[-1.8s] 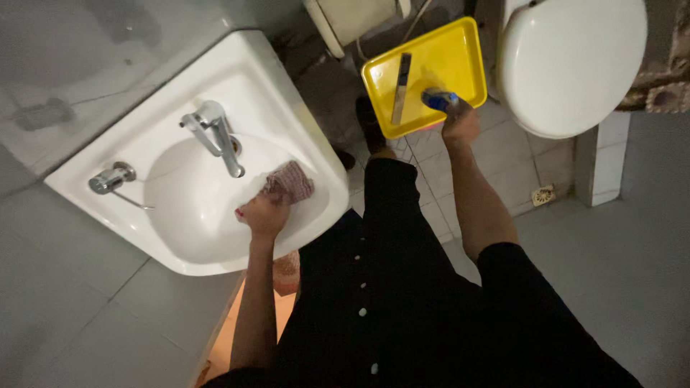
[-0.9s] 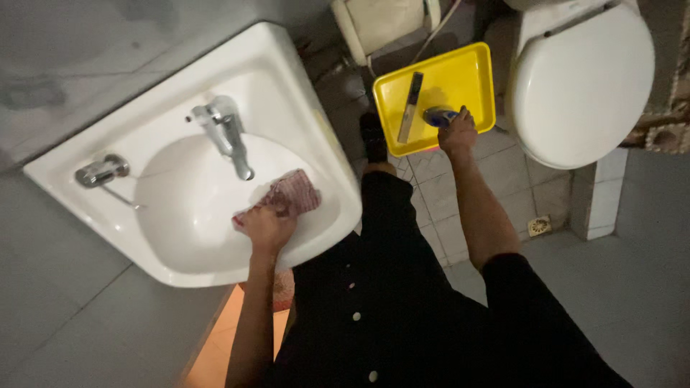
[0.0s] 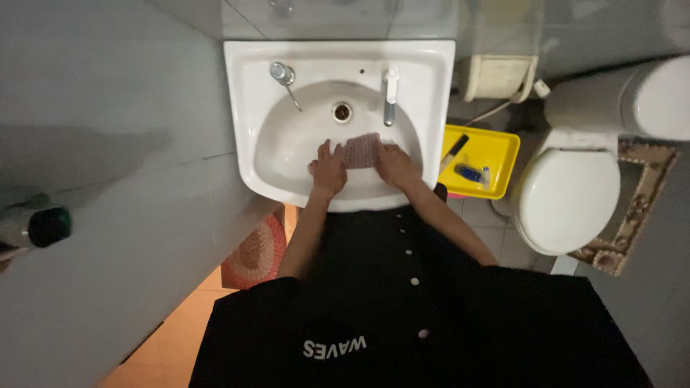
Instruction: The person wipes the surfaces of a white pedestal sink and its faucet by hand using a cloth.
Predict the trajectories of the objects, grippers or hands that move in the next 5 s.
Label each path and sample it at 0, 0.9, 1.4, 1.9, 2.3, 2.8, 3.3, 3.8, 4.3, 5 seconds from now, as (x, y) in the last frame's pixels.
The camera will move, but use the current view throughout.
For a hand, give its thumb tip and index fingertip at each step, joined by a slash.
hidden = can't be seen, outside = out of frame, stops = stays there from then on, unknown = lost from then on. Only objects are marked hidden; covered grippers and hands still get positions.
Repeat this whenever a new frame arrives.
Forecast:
pink striped cloth: (360, 152) (363, 153) (358, 153) (357, 141) (342, 112) (352, 116) (347, 109) (325, 51) (331, 50) (361, 49)
left hand: (339, 167)/(339, 148) (346, 166)/(344, 158) (352, 161)/(350, 155) (363, 150)/(359, 138) (348, 139)/(337, 88) (334, 116)/(352, 106) (351, 119)/(349, 103) (335, 65)/(327, 53) (347, 79)/(320, 67) (375, 69)/(368, 49)
right hand: (378, 163)/(378, 142) (374, 160)/(390, 146) (364, 163)/(358, 158) (372, 137)/(359, 128) (373, 122)/(349, 112) (378, 141)/(359, 130) (365, 134)/(347, 113) (355, 71)/(333, 57) (345, 89)/(332, 53) (379, 99)/(365, 58)

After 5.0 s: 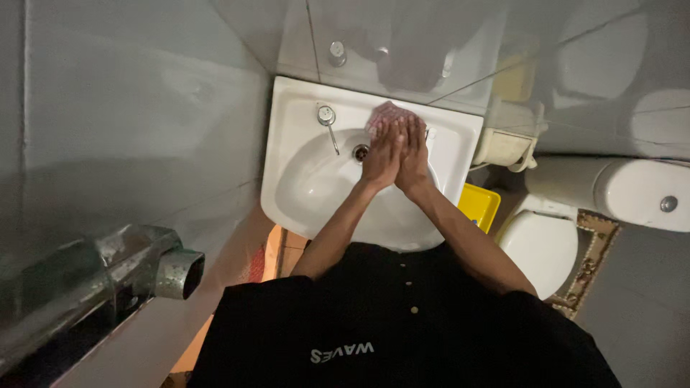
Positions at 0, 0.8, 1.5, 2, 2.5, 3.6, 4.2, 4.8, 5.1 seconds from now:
pink striped cloth: (390, 119) (364, 114) (359, 104) (368, 114) (357, 101) (393, 114) (390, 117) (391, 112) (390, 119)
left hand: (400, 139)/(394, 120) (369, 139)/(360, 119) (372, 123)/(359, 104) (376, 142)/(363, 119) (369, 117)/(357, 95) (400, 140)/(397, 117) (394, 142)/(390, 120) (395, 138)/(392, 113) (393, 149)/(388, 125)
right hand: (396, 164)/(392, 127) (370, 159)/(366, 121) (352, 142)/(354, 108) (367, 157)/(369, 121) (349, 138)/(354, 103) (372, 155)/(394, 121) (376, 160)/(390, 125) (369, 149)/(393, 113) (379, 160)/(391, 126)

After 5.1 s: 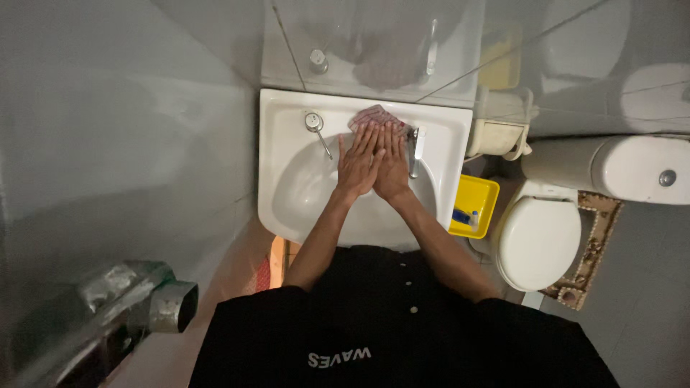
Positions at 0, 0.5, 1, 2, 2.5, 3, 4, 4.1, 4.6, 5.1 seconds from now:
pink striped cloth: (377, 120) (376, 116) (380, 116) (378, 123) (383, 142) (424, 167) (427, 145) (427, 141) (428, 162) (432, 158)
left hand: (383, 151)/(375, 126) (382, 146)/(376, 121) (384, 144)/(379, 120) (385, 151)/(381, 128) (387, 163)/(384, 145) (414, 194)/(415, 169) (428, 169)/(424, 150) (429, 168)/(426, 146) (431, 191)/(427, 168) (439, 190)/(432, 166)
right hand: (370, 162)/(379, 127) (366, 158)/(379, 122) (372, 159)/(382, 123) (371, 168)/(382, 131) (387, 184)/(388, 150) (414, 205)/(434, 172) (422, 184)/(432, 150) (420, 185)/(429, 148) (419, 215)/(432, 177) (427, 203)/(437, 168)

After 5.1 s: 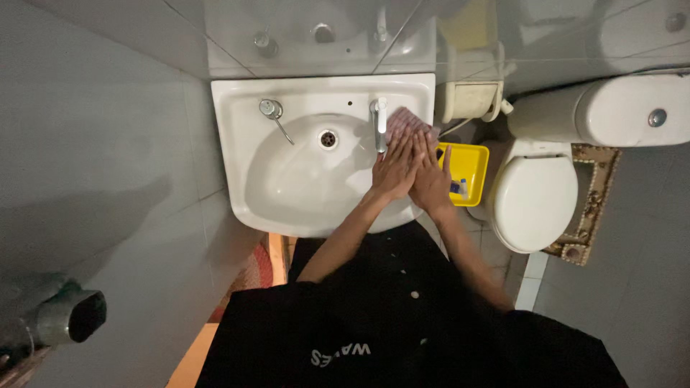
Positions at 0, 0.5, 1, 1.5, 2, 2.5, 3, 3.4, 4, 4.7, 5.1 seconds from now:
pink striped cloth: (410, 127) (402, 106) (394, 105) (377, 93) (353, 91) (329, 99) (344, 99) (337, 100) (340, 96) (315, 101) (339, 91)
left hand: (420, 160)/(411, 135) (426, 125)/(408, 103) (413, 122)/(400, 101) (408, 110)/(390, 84) (348, 108)/(350, 95) (327, 140)/(316, 107) (346, 138)/(335, 101) (323, 147)/(319, 114) (339, 142)/(328, 106) (321, 150)/(301, 116) (343, 135)/(326, 96)
right hand: (411, 175)/(416, 137) (408, 141)/(412, 105) (405, 124)/(406, 106) (397, 102)/(397, 87) (357, 105)/(357, 102) (329, 102)/(326, 88) (356, 119)/(343, 100) (342, 133)/(333, 98) (350, 134)/(337, 98) (322, 138)/(310, 102) (348, 131)/(338, 92)

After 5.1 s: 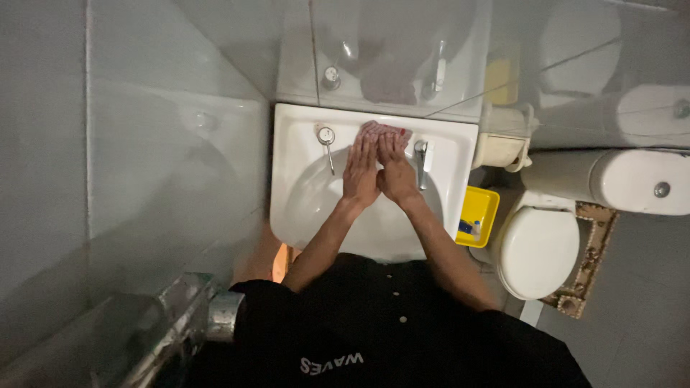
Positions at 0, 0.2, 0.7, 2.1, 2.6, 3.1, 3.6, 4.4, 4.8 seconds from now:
pink striped cloth: (384, 136) (393, 135) (364, 137) (360, 134) (381, 136) (359, 138) (388, 136) (374, 137) (379, 137)
left hand: (380, 176)/(371, 139) (383, 174)/(381, 137) (359, 176)/(349, 147) (364, 179)/(346, 146) (373, 180)/(367, 146) (363, 183)/(343, 150) (383, 180)/(371, 145) (377, 185)/(361, 147) (365, 178)/(361, 148)
right hand: (385, 173)/(382, 137) (392, 171)/(392, 136) (362, 172)/(357, 138) (360, 169)/(356, 137) (376, 175)/(378, 139) (362, 174)/(355, 141) (384, 172)/(384, 140) (375, 175)/(371, 140) (372, 170)/(376, 137)

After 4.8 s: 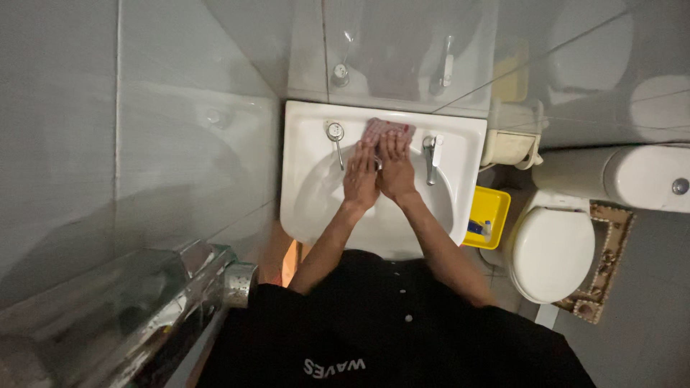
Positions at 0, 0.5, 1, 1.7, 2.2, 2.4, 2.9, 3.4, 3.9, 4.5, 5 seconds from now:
pink striped cloth: (388, 133) (369, 134) (397, 131) (366, 134) (388, 132) (382, 135) (367, 145) (358, 168) (358, 175) (352, 176) (352, 176)
left hand: (374, 175)/(370, 144) (371, 176)/(354, 147) (386, 175)/(379, 142) (360, 179)/(349, 150) (378, 178)/(372, 144) (370, 177)/(364, 146) (353, 192)/(348, 160) (352, 202)/(347, 175) (360, 210)/(348, 182) (355, 218)/(342, 182) (357, 218)/(345, 185)
right hand: (381, 166)/(385, 133) (370, 173)/(367, 138) (389, 169)/(394, 133) (367, 173)/(362, 136) (385, 176)/(386, 138) (370, 171)/(379, 137) (362, 188)/(362, 148) (357, 209)/(362, 174) (350, 199)/(349, 176) (352, 208)/(349, 176) (354, 208)/(345, 181)

